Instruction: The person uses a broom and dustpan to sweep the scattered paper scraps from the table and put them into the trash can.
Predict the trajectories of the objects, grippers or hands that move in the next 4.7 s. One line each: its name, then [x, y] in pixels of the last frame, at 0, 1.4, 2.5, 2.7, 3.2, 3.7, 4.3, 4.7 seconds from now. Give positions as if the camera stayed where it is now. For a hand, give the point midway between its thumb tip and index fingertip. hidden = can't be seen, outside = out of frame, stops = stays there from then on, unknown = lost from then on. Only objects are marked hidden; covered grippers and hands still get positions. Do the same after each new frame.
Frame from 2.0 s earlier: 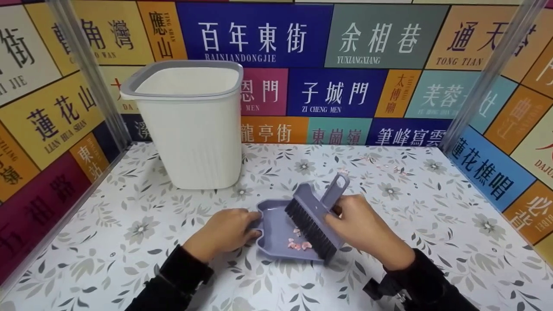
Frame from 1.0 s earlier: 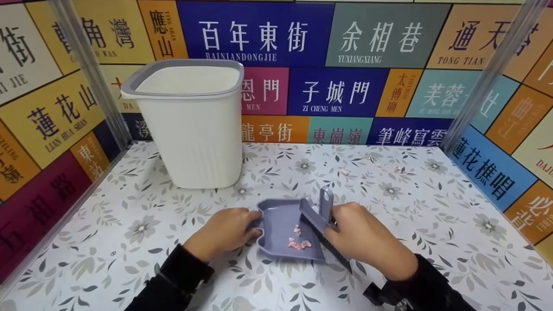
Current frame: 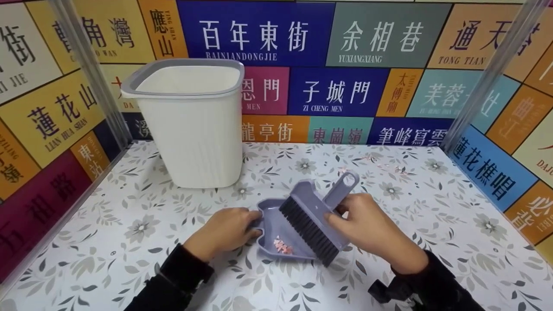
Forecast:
purple dustpan: [283, 232] [288, 230] [272, 213] [268, 206] [268, 208] [268, 196] [266, 158] [260, 135]
purple hand brush: [314, 219] [348, 213] stops
pile of pink paper scraps: [282, 246] [282, 246] [265, 228] [262, 223] [261, 225] [259, 213] [253, 172] [250, 151]
left hand: [267, 222] [267, 222] [248, 207] [245, 204] [243, 203] [241, 185] [232, 147] [226, 124]
right hand: [329, 208] [361, 200] stops

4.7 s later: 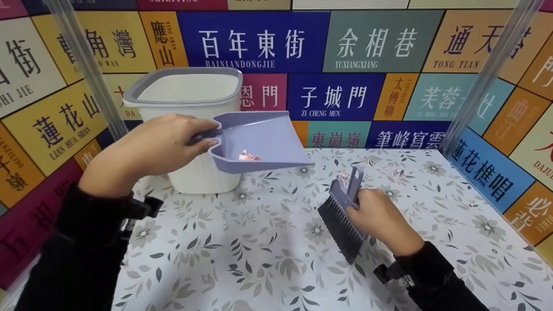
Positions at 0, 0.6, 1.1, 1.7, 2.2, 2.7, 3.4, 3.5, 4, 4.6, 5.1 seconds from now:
purple dustpan: [257, 141] [212, 100] [190, 94] [174, 85] [160, 71] [172, 60] [171, 57] [169, 56] [173, 60] [181, 67] [191, 80]
pile of pink paper scraps: [248, 156] hidden hidden hidden [164, 89] [172, 93] hidden hidden hidden hidden hidden
left hand: [225, 131] [183, 95] [162, 92] [140, 86] [132, 70] [144, 50] [140, 46] [138, 46] [136, 52] [143, 70] [154, 80]

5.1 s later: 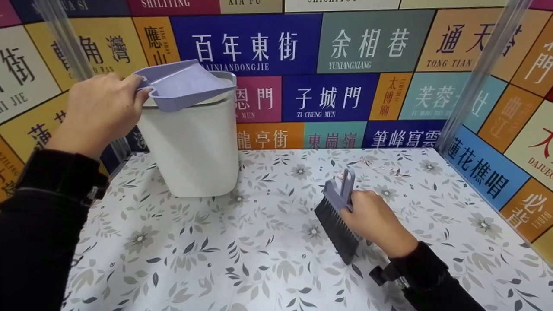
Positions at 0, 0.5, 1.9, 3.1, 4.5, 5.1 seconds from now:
purple dustpan: [184, 85] [196, 97] [261, 174] [284, 220] [281, 231] [282, 232]
left hand: [147, 86] [164, 95] [232, 170] [262, 210] [258, 230] [260, 230]

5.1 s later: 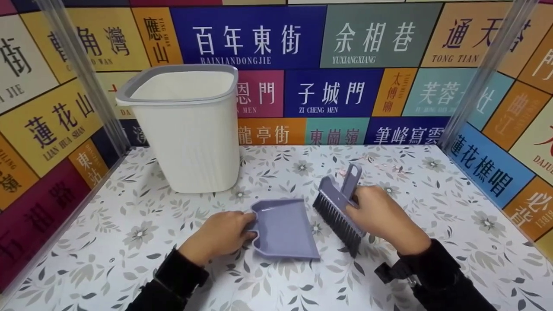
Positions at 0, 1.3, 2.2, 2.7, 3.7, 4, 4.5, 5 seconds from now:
purple hand brush: [340, 211] [417, 159] [401, 169] [397, 176] [407, 159] [408, 158] [397, 160] [392, 165]
right hand: [353, 201] [433, 166] [417, 172] [419, 180] [424, 161] [425, 162] [415, 164] [412, 166]

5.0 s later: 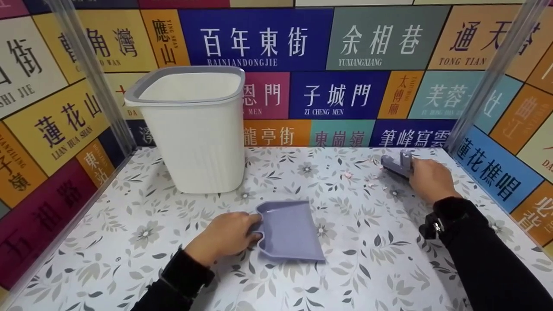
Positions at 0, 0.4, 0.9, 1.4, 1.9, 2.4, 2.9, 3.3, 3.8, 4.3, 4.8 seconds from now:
purple hand brush: [398, 168] [401, 171] [400, 165] [389, 167] [382, 173] [378, 179] [388, 171] [399, 157] [388, 155] [381, 159] [384, 161]
pink paper scrap: [370, 183] [370, 183] [370, 183] [370, 183] [368, 183] [360, 189] [352, 195] stops
right hand: [418, 169] [422, 169] [417, 162] [407, 169] [402, 174] [400, 180] [402, 169] [416, 161] [406, 161] [401, 161] [406, 157]

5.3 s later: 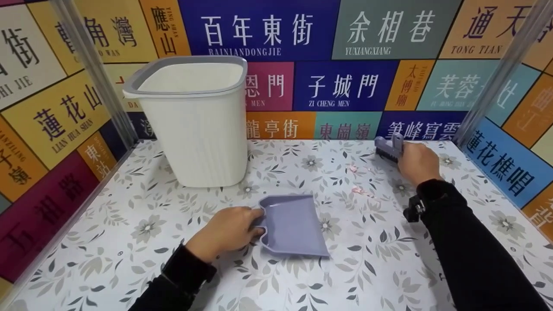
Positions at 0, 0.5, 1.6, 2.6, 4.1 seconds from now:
purple hand brush: [389, 149] [381, 148] [371, 155] [366, 173] [354, 177]
pink paper scrap: [353, 168] [353, 168] [350, 169] [341, 175] [338, 186]
right hand: [409, 150] [400, 150] [387, 153] [384, 172] [376, 179]

